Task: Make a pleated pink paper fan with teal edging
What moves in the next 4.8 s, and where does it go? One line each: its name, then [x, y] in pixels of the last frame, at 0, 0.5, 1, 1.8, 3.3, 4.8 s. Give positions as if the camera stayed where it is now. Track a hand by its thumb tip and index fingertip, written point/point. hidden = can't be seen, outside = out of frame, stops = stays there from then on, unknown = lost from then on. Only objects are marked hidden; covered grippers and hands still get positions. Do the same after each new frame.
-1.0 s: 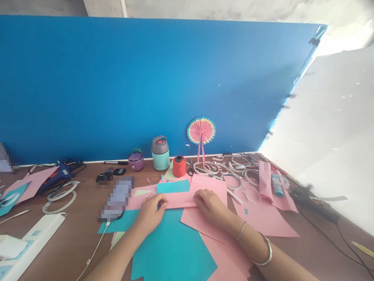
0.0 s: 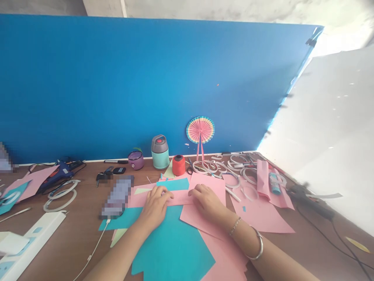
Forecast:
pleated pink paper with teal edging: [178, 197] [179, 198] [179, 198] [174, 189] [177, 198] [178, 198]
left hand: [164, 202]/[173, 200] [163, 203]/[178, 203] [157, 202]/[173, 204] [175, 198]/[177, 201] [167, 204]/[172, 208] [159, 201]/[174, 204]
right hand: [198, 199]/[189, 199] [199, 203]/[189, 206] [202, 203]/[194, 208] [194, 203]/[184, 203] [198, 200]/[190, 202] [202, 201]/[191, 203]

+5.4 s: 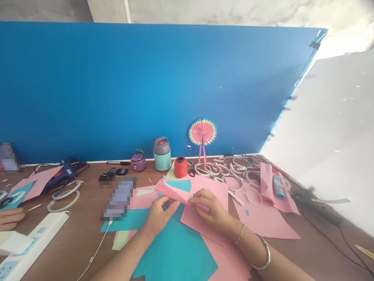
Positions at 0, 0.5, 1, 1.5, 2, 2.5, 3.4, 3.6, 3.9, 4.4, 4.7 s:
pleated pink paper with teal edging: [175, 193] [174, 192] [181, 202] [181, 202] [181, 202] [181, 202] [181, 201] [181, 202] [181, 202] [181, 200] [185, 196]
left hand: [177, 201]/[178, 203] [167, 198]/[174, 191] [174, 206]/[176, 208] [169, 207]/[172, 211] [165, 204]/[171, 206] [164, 204]/[168, 206] [167, 207]/[185, 206] [167, 205]/[181, 206] [159, 206]/[174, 208] [159, 200]/[165, 203] [167, 208]/[177, 208]
right hand: [196, 204]/[187, 203] [196, 209]/[187, 202] [197, 203]/[194, 208] [201, 204]/[196, 208] [200, 200]/[197, 205] [201, 200]/[199, 202] [198, 204]/[185, 204] [198, 205]/[188, 205] [206, 206]/[195, 208] [199, 198]/[193, 198] [201, 191]/[198, 192]

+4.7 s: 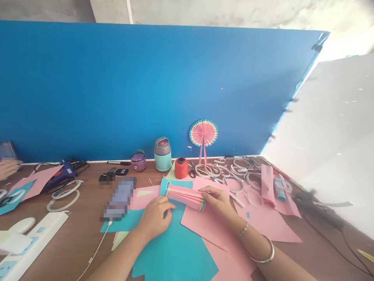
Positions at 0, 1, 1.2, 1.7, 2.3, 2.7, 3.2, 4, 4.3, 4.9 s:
pleated pink paper with teal edging: [185, 197] [172, 197] [165, 192] [178, 205] [180, 209] stops
left hand: [167, 210]/[177, 209] [176, 201]/[176, 206] [167, 198]/[170, 202] [171, 207]/[181, 201] [174, 210]/[182, 209] [175, 212]/[182, 211] [174, 211]/[182, 211] [178, 211]/[178, 216] [171, 213]/[171, 222] [169, 213]/[171, 221]
right hand: [202, 193]/[198, 194] [195, 216]/[182, 213] [197, 212]/[185, 204] [196, 209]/[190, 206] [195, 212]/[197, 221] [196, 213]/[196, 224] [199, 215]/[196, 220] [201, 211]/[197, 215] [199, 211]/[196, 216] [198, 213]/[190, 215]

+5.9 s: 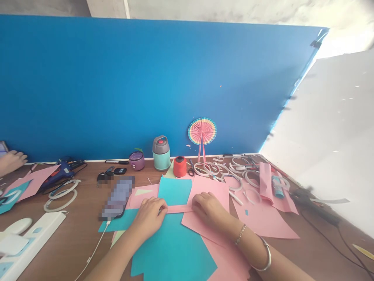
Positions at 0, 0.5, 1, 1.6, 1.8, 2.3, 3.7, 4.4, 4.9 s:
pleated pink paper with teal edging: [179, 208] [178, 209] [178, 208] [178, 208] [178, 208] [178, 189] [172, 194] [180, 207] [181, 208]
left hand: [165, 207]/[167, 214] [163, 208]/[165, 213] [163, 207]/[164, 211] [165, 209]/[179, 212] [155, 207]/[169, 214] [157, 194]/[158, 187] [165, 199]/[172, 193] [170, 207]/[172, 212] [174, 209]/[177, 214]
right hand: [197, 204]/[194, 209] [197, 205]/[196, 211] [198, 205]/[198, 209] [194, 208]/[183, 210] [201, 208]/[189, 209] [200, 197]/[193, 196] [195, 216]/[185, 213] [196, 206]/[190, 209] [193, 209]/[185, 210]

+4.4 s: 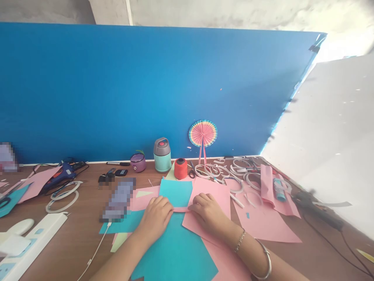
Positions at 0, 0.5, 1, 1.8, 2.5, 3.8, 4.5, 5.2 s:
left hand: [171, 210]/[173, 215] [175, 212]/[178, 216] [175, 211]/[176, 216] [164, 211]/[173, 215] [180, 213]/[182, 214] [166, 209]/[169, 216] [162, 207]/[166, 211] [166, 211]/[180, 210]
right hand: [197, 209]/[191, 212] [194, 212]/[185, 213] [195, 211]/[189, 214] [202, 210]/[191, 214] [200, 209]/[190, 212] [202, 207]/[195, 212] [199, 204]/[194, 209] [197, 209]/[181, 210]

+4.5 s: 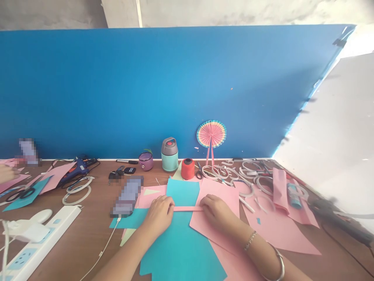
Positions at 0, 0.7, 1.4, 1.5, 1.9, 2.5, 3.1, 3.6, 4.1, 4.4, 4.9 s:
pleated pink paper with teal edging: [188, 208] [189, 209] [186, 209] [186, 208] [187, 199] [191, 200] [189, 197] [188, 196] [187, 198] [181, 200] [178, 195]
small teal paper sheet: [183, 197] [183, 197] [183, 197] [183, 197] [183, 197] [183, 197] [193, 209] [191, 212] stops
left hand: [169, 206]/[174, 211] [173, 210]/[188, 211] [163, 209]/[176, 213] [163, 208]/[176, 211] [158, 195]/[162, 188] [162, 198]/[166, 198] [174, 203]/[178, 212] [172, 204]/[175, 213] [183, 213]/[189, 208] [184, 202]/[189, 196] [184, 202]/[183, 203]
right hand: [207, 206]/[202, 210] [205, 210]/[188, 210] [210, 209]/[199, 213] [209, 208]/[198, 212] [205, 203]/[199, 205] [208, 200]/[205, 203] [210, 198]/[203, 196] [205, 197]/[200, 197] [205, 198]/[199, 197] [203, 207]/[194, 207] [199, 206]/[194, 207]

